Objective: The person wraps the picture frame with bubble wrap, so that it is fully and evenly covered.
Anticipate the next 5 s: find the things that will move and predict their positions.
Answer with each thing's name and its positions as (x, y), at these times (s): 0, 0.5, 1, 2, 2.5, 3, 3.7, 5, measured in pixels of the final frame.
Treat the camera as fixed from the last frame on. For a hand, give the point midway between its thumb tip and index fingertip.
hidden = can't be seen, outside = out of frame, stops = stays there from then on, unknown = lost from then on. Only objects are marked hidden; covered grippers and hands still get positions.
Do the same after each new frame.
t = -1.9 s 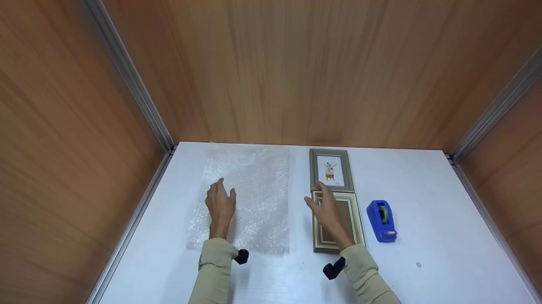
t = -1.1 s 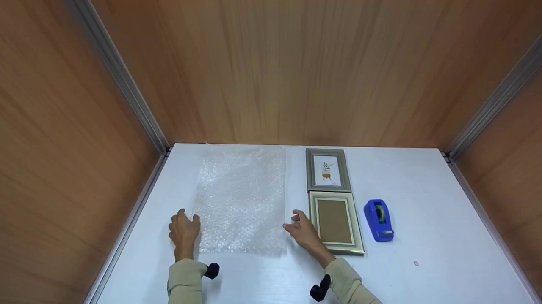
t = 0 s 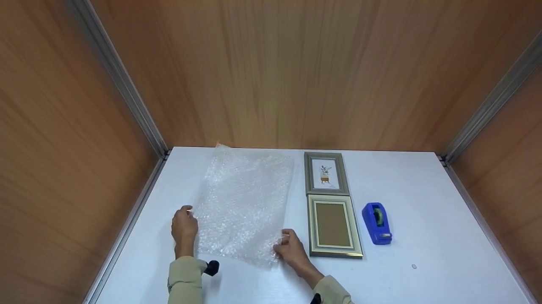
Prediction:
left hand: (186, 211) (187, 209) (186, 208) (233, 203) (257, 204) (278, 212) (305, 231) (304, 226)
right hand: (274, 239) (270, 243) (271, 239) (311, 212) (336, 214) (348, 220) (351, 231) (352, 231)

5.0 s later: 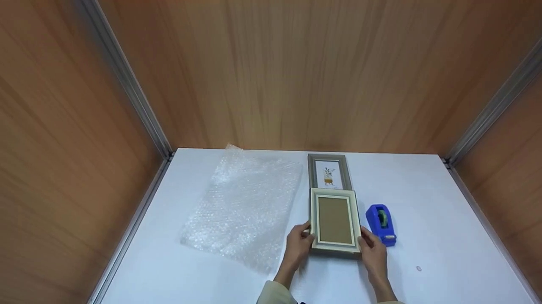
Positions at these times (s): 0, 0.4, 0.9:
right hand: (357, 232) (350, 223) unknown

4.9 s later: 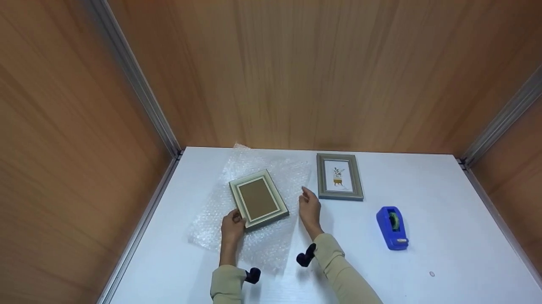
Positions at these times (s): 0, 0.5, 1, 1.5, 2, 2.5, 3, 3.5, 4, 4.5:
clear bubble wrap: (222, 206) (222, 206) (221, 208) (225, 207) (227, 208) (231, 203) (230, 209) (226, 210) (228, 207) (248, 197)
left hand: (237, 214) (237, 214) (237, 215) (237, 215) (237, 215) (225, 214) (184, 227) (194, 216) (217, 206) (244, 197)
right hand: (298, 192) (300, 186) (293, 188) (279, 193) (274, 198) stops

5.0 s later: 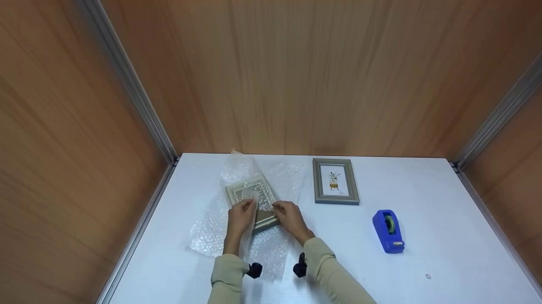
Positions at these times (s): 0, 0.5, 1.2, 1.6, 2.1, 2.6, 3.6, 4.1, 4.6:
left hand: (251, 201) (252, 213) (250, 214) stops
right hand: (269, 207) (269, 208) (271, 211) (276, 220) (275, 233) (276, 241) (276, 243) (274, 242) (270, 228)

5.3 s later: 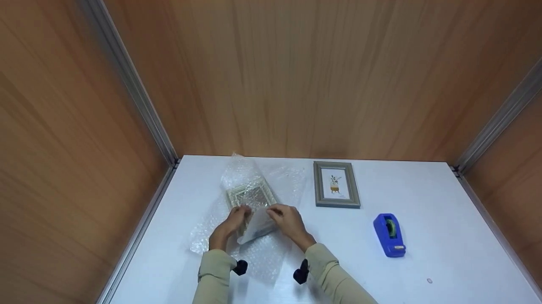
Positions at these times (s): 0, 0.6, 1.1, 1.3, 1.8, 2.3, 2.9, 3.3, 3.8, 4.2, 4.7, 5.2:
left hand: (245, 210) (241, 204) (247, 206) (248, 211) (249, 214) (247, 209) (248, 206) (237, 192) (224, 184) (220, 183) (228, 185) (234, 182)

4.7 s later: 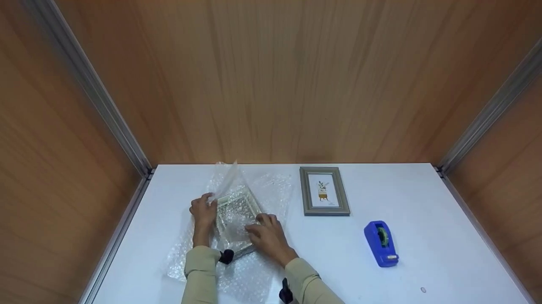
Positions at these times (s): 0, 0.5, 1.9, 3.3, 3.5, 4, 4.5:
left hand: (209, 197) (216, 194) (236, 199) (236, 219) (236, 220) (233, 224) (229, 224)

